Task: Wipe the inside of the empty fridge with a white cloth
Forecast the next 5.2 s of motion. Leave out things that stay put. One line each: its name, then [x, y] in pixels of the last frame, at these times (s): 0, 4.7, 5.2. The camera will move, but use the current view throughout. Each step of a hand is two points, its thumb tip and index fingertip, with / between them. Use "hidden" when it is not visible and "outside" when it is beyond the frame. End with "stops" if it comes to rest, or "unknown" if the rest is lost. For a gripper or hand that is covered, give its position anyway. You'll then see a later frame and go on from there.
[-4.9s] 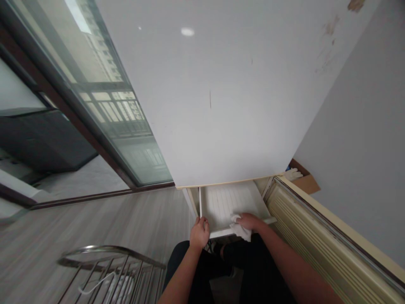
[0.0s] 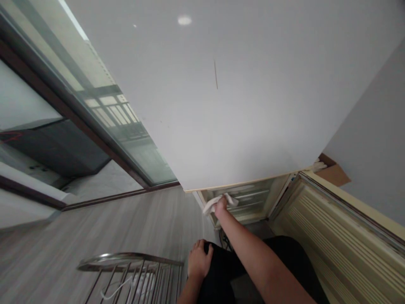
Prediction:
left hand: [210, 246]/[208, 245] [225, 230]/[223, 222] [224, 231]/[223, 223]

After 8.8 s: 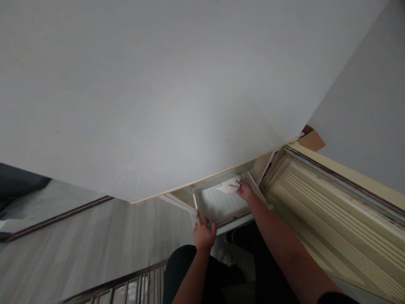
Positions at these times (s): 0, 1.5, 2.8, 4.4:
white cloth: [229, 185] [252, 189] [198, 204] [259, 201]
left hand: [211, 221]/[209, 222] [212, 220]/[210, 222] [191, 230]/[190, 223] [211, 223]/[200, 217]
right hand: [235, 179]/[233, 181] [256, 192]/[259, 192] [195, 218]/[196, 203] [262, 205]/[256, 199]

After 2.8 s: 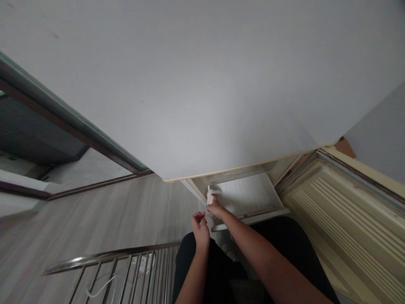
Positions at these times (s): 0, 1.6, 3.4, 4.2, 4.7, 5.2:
white cloth: [211, 195] [273, 202] [261, 211] [245, 237] [236, 221] [229, 207]
white plastic fridge drawer: [247, 200] [243, 200] [245, 199] [246, 199] [241, 185] [240, 184]
left hand: [203, 217]/[203, 211] [222, 215]/[212, 208] [222, 208]/[215, 209] [218, 207]/[213, 203] [227, 209]/[225, 204] [228, 205]/[225, 202]
right hand: [208, 207]/[209, 194] [276, 207]/[271, 201] [256, 204]/[258, 202] [246, 226]/[243, 226] unknown

